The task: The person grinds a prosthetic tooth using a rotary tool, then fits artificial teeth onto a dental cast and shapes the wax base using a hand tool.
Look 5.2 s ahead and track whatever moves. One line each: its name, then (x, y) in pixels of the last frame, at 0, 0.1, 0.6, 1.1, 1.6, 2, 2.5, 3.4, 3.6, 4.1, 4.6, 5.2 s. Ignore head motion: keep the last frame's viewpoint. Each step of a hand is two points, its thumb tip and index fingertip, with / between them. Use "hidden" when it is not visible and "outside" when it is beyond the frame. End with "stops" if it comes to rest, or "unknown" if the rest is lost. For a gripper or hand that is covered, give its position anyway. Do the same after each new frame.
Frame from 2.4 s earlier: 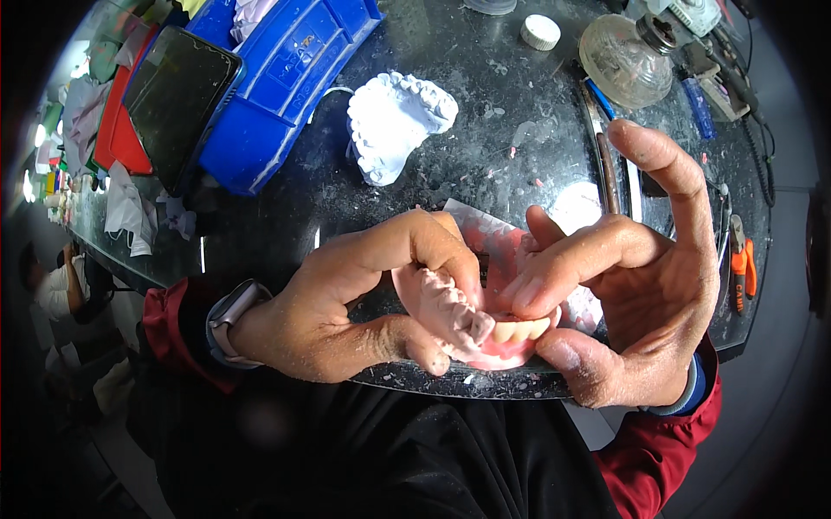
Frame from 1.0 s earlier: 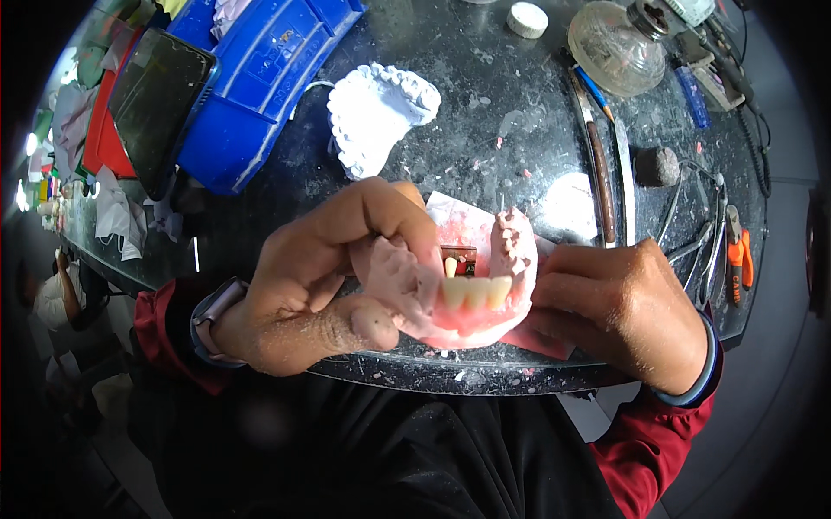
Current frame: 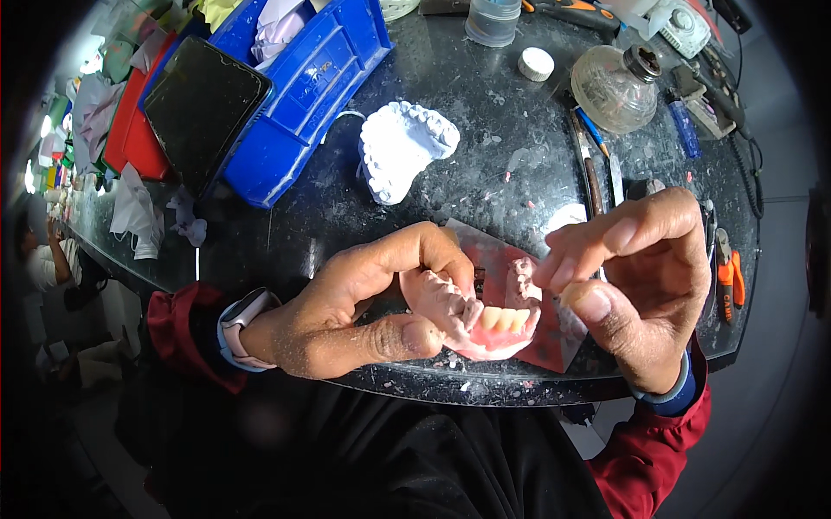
pink dental cast with wax and teeth: (478, 311) (479, 314) (479, 321) (481, 324) (482, 325) (473, 327) (499, 319) (455, 423) (462, 428) (456, 430) (464, 434) (459, 436)
small ivory prosthetic tooth: hidden (556, 307) (535, 321) (535, 329) (526, 336) (509, 338) (572, 344) (478, 440) (483, 444) hidden hidden hidden
left hand: (429, 356)/(460, 300) (435, 359)/(465, 304) (434, 360)/(466, 303) (441, 368)/(469, 309) (425, 366)/(463, 305) (403, 357)/(449, 308) (466, 462)/(442, 205) (420, 438)/(468, 345) (423, 433)/(477, 365) (426, 420)/(477, 370) (432, 424)/(480, 387) (432, 425)/(474, 391)
right hand: (579, 300)/(616, 232) (567, 313)/(618, 215) (551, 330)/(606, 185) (542, 328)/(608, 138) (550, 374)/(616, 184) (510, 373)/(526, 293) (528, 371)/(563, 317) (501, 460)/(505, 481) (474, 450)/(479, 469) (460, 432)/(465, 457) (463, 434)/(462, 461) (445, 441)/(467, 457)

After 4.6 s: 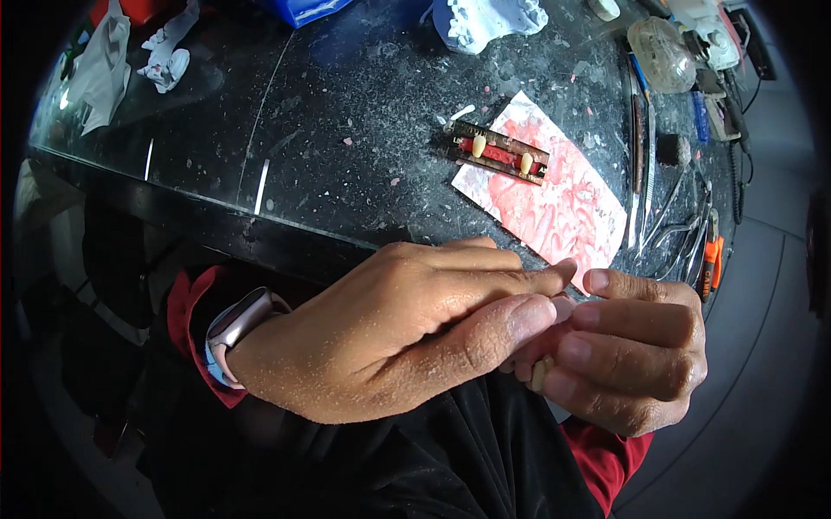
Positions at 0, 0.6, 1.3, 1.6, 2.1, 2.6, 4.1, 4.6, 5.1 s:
pink dental cast with wax and teeth: (539, 345) (541, 346) (535, 344) (534, 343) (532, 336) (536, 334) (547, 336) (565, 237) (563, 219)
small ivory prosthetic tooth: hidden hidden hidden hidden hidden hidden hidden (607, 288) (612, 257)
left hand: (518, 327)/(551, 285) (523, 327)/(546, 290) (537, 325)/(551, 271) (534, 325)/(546, 276) (521, 315)/(529, 306) (528, 316)/(536, 293) (521, 338)/(538, 264) (561, 332)/(507, 131) (546, 304)/(528, 144)
right hand: (517, 352)/(546, 382) (506, 360)/(561, 372) (509, 387)/(551, 352) (513, 386)/(553, 358) (513, 350)/(550, 351) (513, 346)/(556, 350) (520, 351)/(592, 327) (611, 303)/(646, 247) (631, 274)/(611, 234)

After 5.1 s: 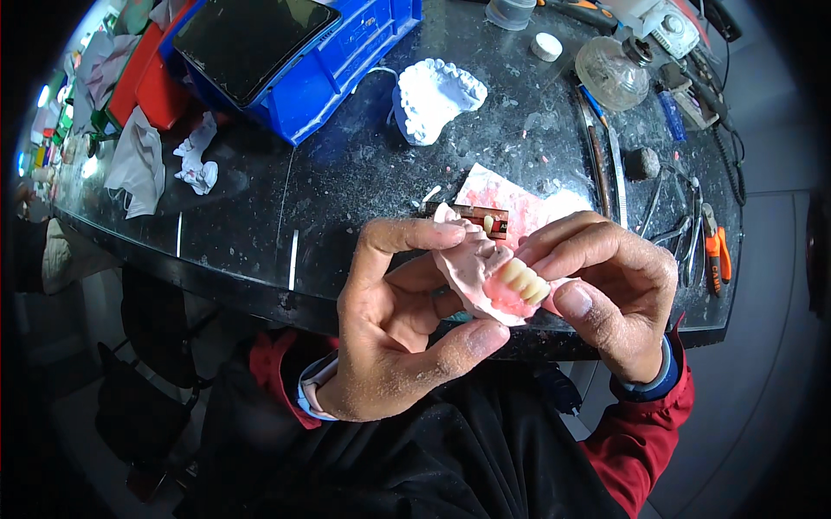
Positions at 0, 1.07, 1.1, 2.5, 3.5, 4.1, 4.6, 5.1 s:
pink dental cast with wax and teeth: (491, 272) (486, 277) (487, 277) (472, 275) (464, 272) stops
small ivory prosthetic tooth: (539, 293) hidden hidden (511, 289) (516, 275) (515, 280) (511, 286) (513, 287)
left hand: (494, 337)/(454, 224) (496, 343)/(440, 249) (496, 342)/(439, 249) (483, 341)/(419, 236) (488, 330)/(424, 250) stops
right hand: (557, 304)/(538, 275) (536, 319)/(532, 283) (535, 320)/(532, 284) (524, 327)/(535, 268) (531, 305)/(533, 253) (544, 293)/(534, 252) (529, 312)/(523, 269) (530, 310)/(522, 266)

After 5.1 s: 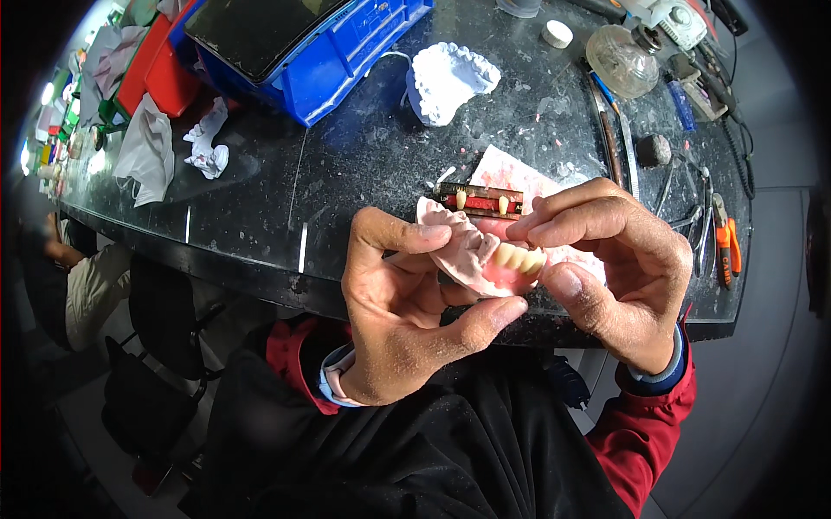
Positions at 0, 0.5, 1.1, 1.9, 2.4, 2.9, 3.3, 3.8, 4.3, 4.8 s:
pink dental cast with wax and teeth: (480, 253) (483, 252) (487, 255) (385, 218) (354, 219) (364, 220) (349, 197) stops
small ivory prosthetic tooth: (534, 262) (537, 262) (539, 264) hidden hidden hidden (539, 362) (540, 334) (540, 290) (639, 235)
left hand: (504, 320)/(442, 231) (507, 315)/(445, 225) (507, 316)/(443, 224) (372, 242)/(361, 166) (355, 256)/(336, 168) (357, 256)/(339, 190) (513, 390)/(514, 348) (540, 323)/(523, 323) (517, 325)/(512, 288) (611, 280)/(613, 246)
right hand: (551, 285)/(542, 242) (557, 284)/(546, 244) (548, 286)/(551, 250) (525, 267)/(534, 254) (528, 275)/(545, 263) (540, 280)/(554, 267) (533, 377)/(550, 348) (711, 264)/(719, 279) (697, 79)/(694, 57) (798, 183)/(787, 132)

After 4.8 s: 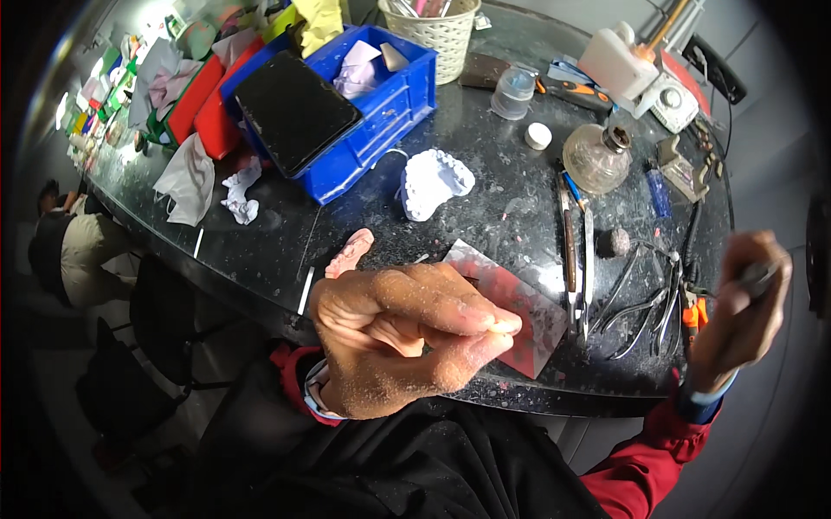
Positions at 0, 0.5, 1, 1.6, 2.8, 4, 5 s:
small ivory prosthetic tooth: (510, 324) (543, 338) (533, 340) (533, 336) (531, 330) (532, 299) (532, 336)
corded rotary handpiece: (753, 282) (586, 323) (581, 324) (581, 325) (576, 324) (618, 317) (580, 325)
left hand: (492, 352)/(477, 330) (523, 359)/(525, 349) (514, 358)/(522, 341) (519, 356)/(520, 340) (515, 347)/(521, 327) (515, 329)/(521, 289) (507, 346)/(517, 327)
right hand: (728, 269)/(734, 215) (519, 395)/(592, 319) (517, 394)/(585, 319) (515, 391)/(586, 321) (510, 384)/(588, 327) (533, 337)/(553, 292) (517, 383)/(580, 313)

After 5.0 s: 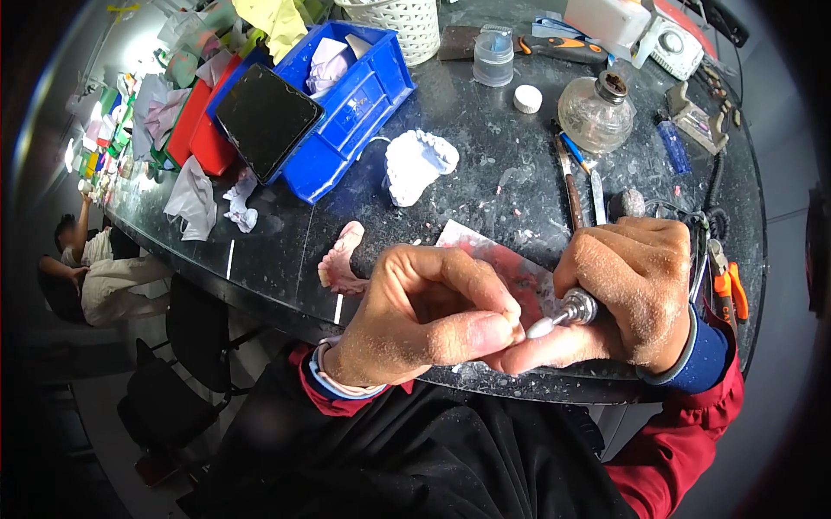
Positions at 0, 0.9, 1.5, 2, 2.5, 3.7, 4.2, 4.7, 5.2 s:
small ivory prosthetic tooth: (515, 324) (515, 325) hidden hidden hidden (518, 380) (511, 379) (516, 377) (433, 349)
corded rotary handpiece: (579, 308) (574, 299) (618, 261) (607, 248) (612, 264) (580, 352) (574, 351) (579, 341) hidden
left hand: (486, 336)/(497, 315) (488, 348)/(496, 330) (451, 340)/(446, 334) (376, 108)/(363, 91) (391, 80)/(362, 80) (488, 398)/(500, 377) (485, 401)/(497, 379) (491, 403)/(499, 379) (421, 369)/(406, 351)
right hand: (511, 376)/(580, 293) (512, 387)/(574, 291) (533, 312)/(602, 254) (538, 277)/(601, 238) (538, 285)/(599, 260) (512, 405)/(584, 325) (513, 413)/(580, 325) (521, 417)/(576, 317) unknown

